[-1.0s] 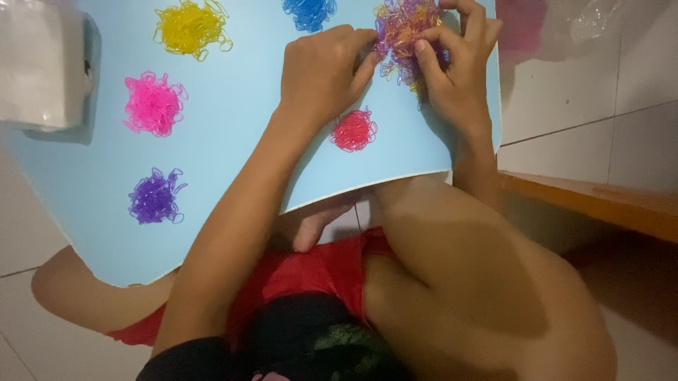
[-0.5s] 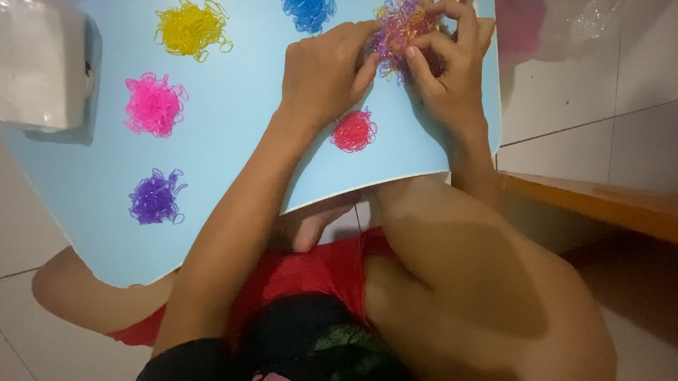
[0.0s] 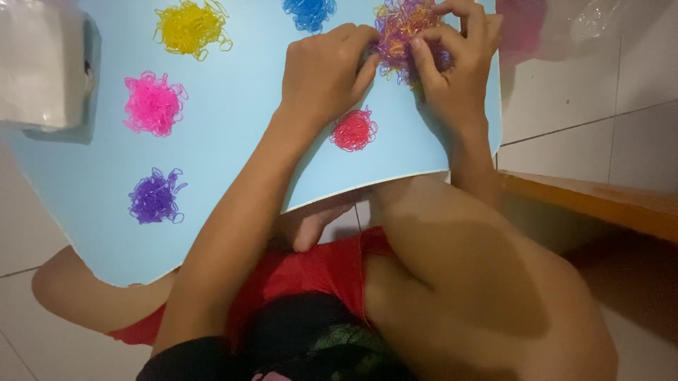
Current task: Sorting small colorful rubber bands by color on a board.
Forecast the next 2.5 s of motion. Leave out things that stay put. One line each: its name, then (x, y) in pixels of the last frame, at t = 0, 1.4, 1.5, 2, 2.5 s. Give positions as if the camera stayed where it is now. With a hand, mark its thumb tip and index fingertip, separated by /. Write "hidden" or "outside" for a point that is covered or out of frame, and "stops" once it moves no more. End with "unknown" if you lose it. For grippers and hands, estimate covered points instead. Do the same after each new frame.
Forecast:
left hand: (372, 51)/(372, 36) (372, 54)/(365, 47) (372, 54)/(365, 48) (377, 57)/(368, 50) (378, 60)/(374, 48)
right hand: (412, 41)/(413, 43) (382, 50)/(385, 47) (384, 54)/(387, 51) (384, 53)/(386, 53) (399, 55)/(401, 55)

